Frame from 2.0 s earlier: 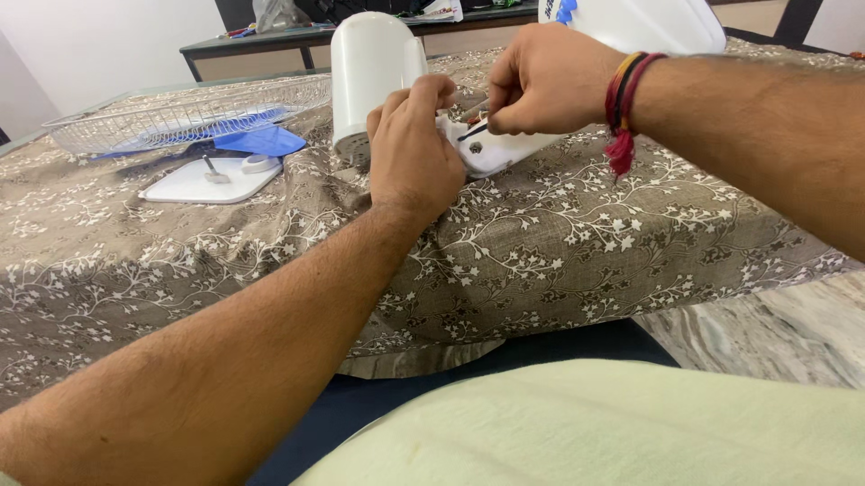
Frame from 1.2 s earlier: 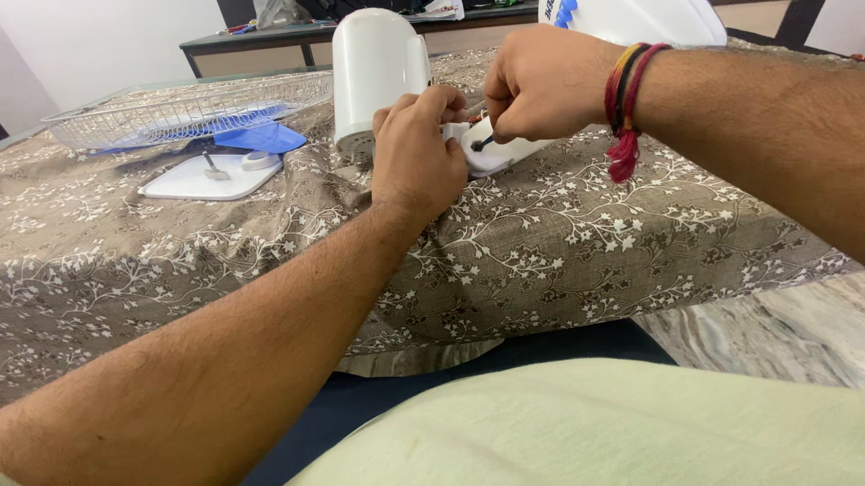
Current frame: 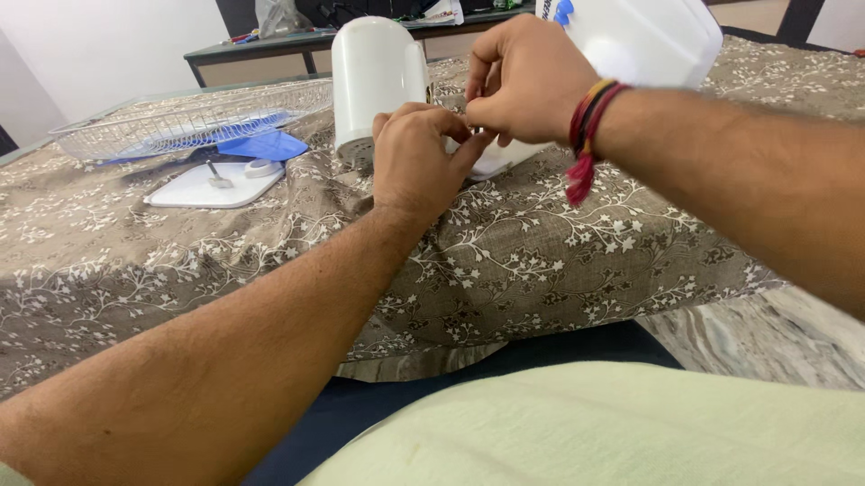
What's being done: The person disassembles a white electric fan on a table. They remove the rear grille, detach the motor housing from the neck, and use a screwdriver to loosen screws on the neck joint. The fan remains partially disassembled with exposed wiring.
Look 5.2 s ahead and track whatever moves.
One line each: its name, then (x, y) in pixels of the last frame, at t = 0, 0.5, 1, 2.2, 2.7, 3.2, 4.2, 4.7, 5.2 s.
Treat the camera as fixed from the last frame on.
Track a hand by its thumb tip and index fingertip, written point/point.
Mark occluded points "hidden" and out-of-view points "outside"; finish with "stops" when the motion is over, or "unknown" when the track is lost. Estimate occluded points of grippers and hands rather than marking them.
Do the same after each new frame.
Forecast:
white electric fan body: (503, 155) (503, 153) (573, 95) (556, 79) (557, 75) (564, 84) (563, 88) (590, 78) (493, 159)
left hand: (487, 140)/(468, 139) (480, 138)/(476, 131) (475, 144)/(468, 141) (469, 139)/(465, 133) (472, 133)/(465, 125) (477, 139)/(470, 130) (474, 139)/(464, 141) (473, 139)/(463, 137) (482, 135)/(470, 136)
right hand: (474, 110)/(483, 109) (476, 112)/(480, 114) (468, 117)/(462, 105) (473, 116)/(467, 109) (472, 108)/(450, 95) (477, 113)/(466, 106) (466, 120)/(453, 111) (463, 119)/(460, 112) (471, 102)/(472, 107)

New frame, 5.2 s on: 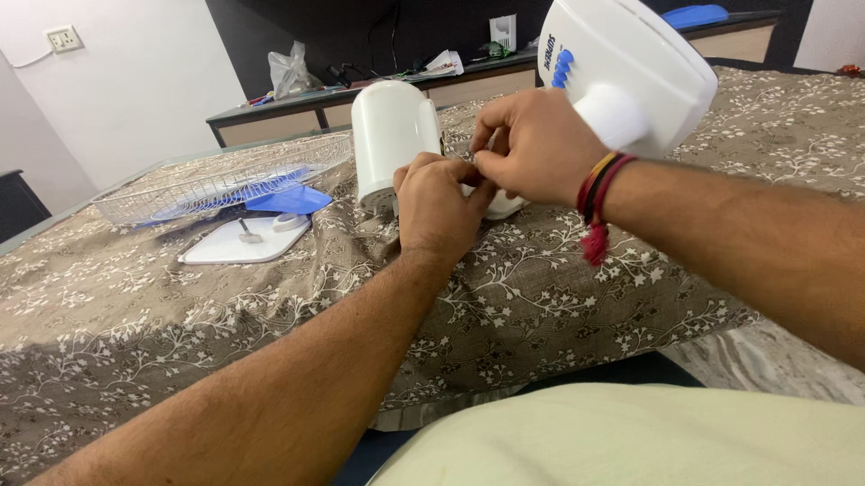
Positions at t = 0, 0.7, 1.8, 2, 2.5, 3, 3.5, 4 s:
white electric fan body: (507, 203) (506, 195) (515, 191) (516, 185) (520, 189) (530, 180) (524, 196) (511, 197)
right hand: (483, 155)/(484, 159) (493, 149)/(492, 149) (491, 152)/(498, 154) (501, 164)/(491, 174) (502, 160)/(505, 172) (494, 175)/(509, 167) (521, 173)/(519, 177) (497, 173)/(498, 185)

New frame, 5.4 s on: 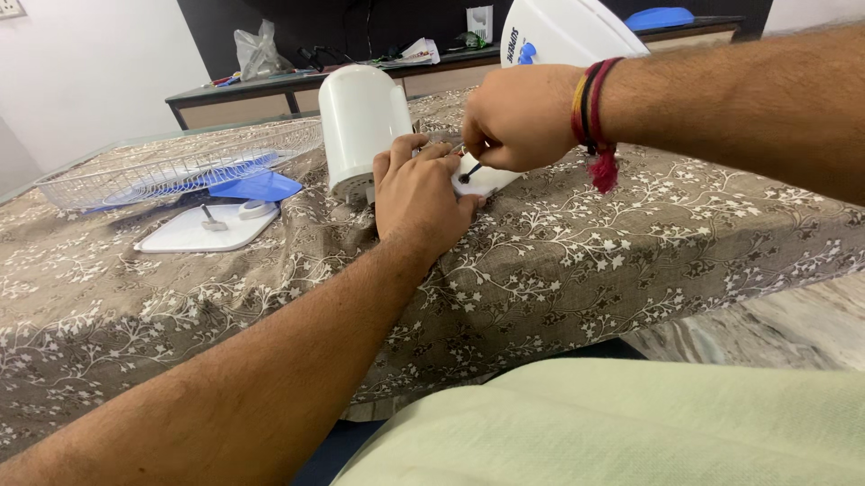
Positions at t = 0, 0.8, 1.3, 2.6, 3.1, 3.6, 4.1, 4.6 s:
white electric fan body: (493, 177) (496, 174) (497, 175) (496, 175) (489, 179) (471, 180) (477, 182) (486, 190)
left hand: (471, 206)/(456, 168) (477, 196)/(457, 171) (481, 190)/(456, 170) (472, 186)/(464, 171) (471, 192)/(458, 158) (407, 181)/(418, 141) (410, 168)/(409, 160) (412, 112)/(364, 52)
right hand: (491, 156)/(489, 163) (486, 156)/(493, 159) (490, 162)/(495, 165) (490, 151)/(490, 164) (470, 159)/(474, 175) (479, 176)/(487, 184) (487, 177)/(501, 170) (490, 181)/(487, 182)

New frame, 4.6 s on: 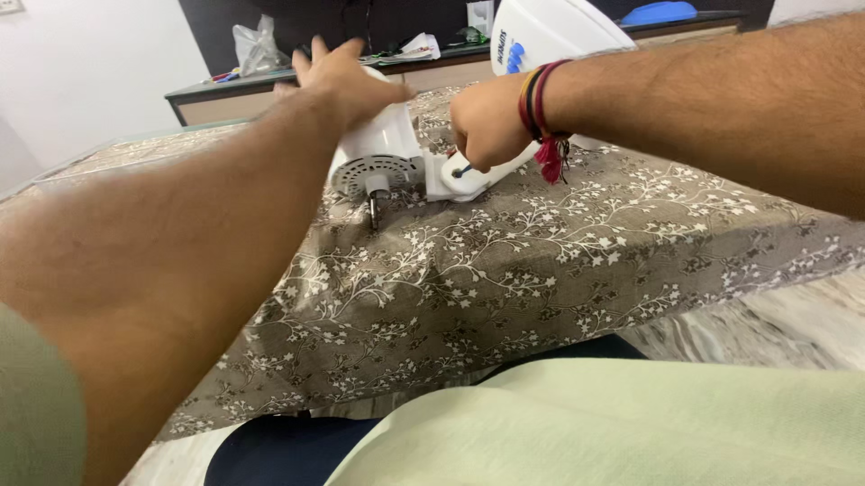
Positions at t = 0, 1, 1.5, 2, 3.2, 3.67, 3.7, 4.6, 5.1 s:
white electric fan body: (482, 175) (466, 163) (457, 163) (463, 172) (460, 170) (461, 167) (461, 167) (479, 163) (477, 166)
left hand: (407, 99)/(357, 40) (401, 113)/(328, 64) stops
right hand: (485, 165)/(482, 167) (492, 167)/(499, 171) (464, 163)/(467, 183) (482, 163)/(485, 173) (475, 164)/(476, 175) (471, 165)/(472, 174) (473, 163)/(474, 172) (477, 151)/(468, 155) (477, 155)/(480, 160)

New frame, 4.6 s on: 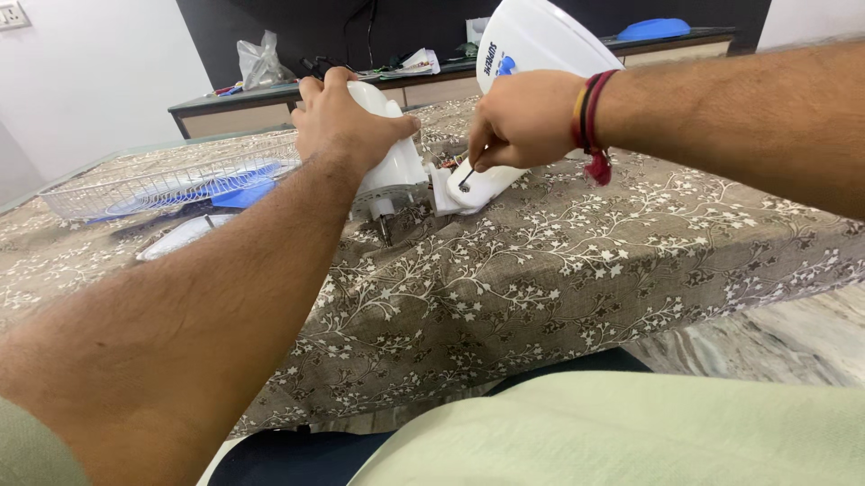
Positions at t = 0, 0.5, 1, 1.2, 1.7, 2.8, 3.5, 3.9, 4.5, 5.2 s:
white electric fan body: (489, 178) (488, 181) (489, 180) (488, 182) (473, 190) (486, 152) (479, 157) (494, 143) (501, 160) (496, 144)
small thin screwdriver: (472, 171) (473, 176) (471, 174) (473, 178) (470, 181) (578, 175) hidden hidden hidden hidden
left hand: (417, 132)/(347, 79) (416, 128)/(346, 79) (417, 128)/(346, 80) (416, 128)/(349, 81) (416, 130)/(348, 80) (401, 117)/(332, 78) (395, 117)/(322, 81) (404, 107)/(338, 84) (404, 108)/(353, 79) (384, 163)/(372, 138)
right hand: (488, 167)/(479, 170) (487, 170)/(490, 176) (482, 170)/(485, 171) (488, 175)/(496, 175) (496, 174)/(489, 180) (582, 180)/(582, 173) (518, 165)/(487, 132) (538, 167)/(530, 127) (548, 172)/(513, 133) (540, 159)/(513, 122)

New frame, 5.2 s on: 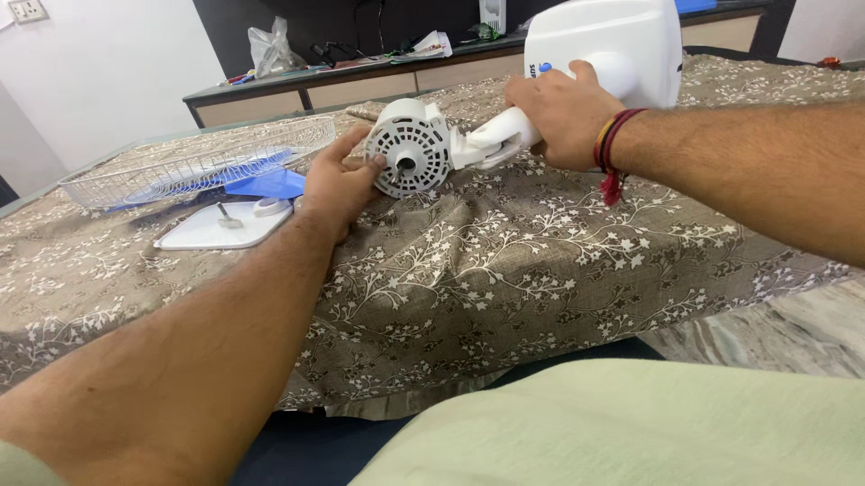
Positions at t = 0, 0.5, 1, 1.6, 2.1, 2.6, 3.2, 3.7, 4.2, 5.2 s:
white electric fan body: (500, 135) (486, 114) (475, 81) (487, 27) (497, 26) (515, 92) (503, 144) (506, 141) (509, 141) (502, 152)
left hand: (384, 156)/(373, 130) (395, 192)/(362, 110) (358, 71)/(368, 73) (363, 11)/(343, 37) (445, 141)/(342, 101) (404, 162)/(368, 95) (385, 182)/(378, 121) (413, 172)/(342, 120) (396, 174)/(337, 130) (399, 190)/(342, 114)
right hand: (546, 150)/(518, 112) (520, 136)/(495, 93) (506, 102)/(476, 60) (507, 74)/(512, 17) (542, 59)/outside (585, 96)/(510, 69) (558, 149)/(493, 121) (527, 168)/(495, 123) (541, 177)/(504, 116) (530, 174)/(499, 122)

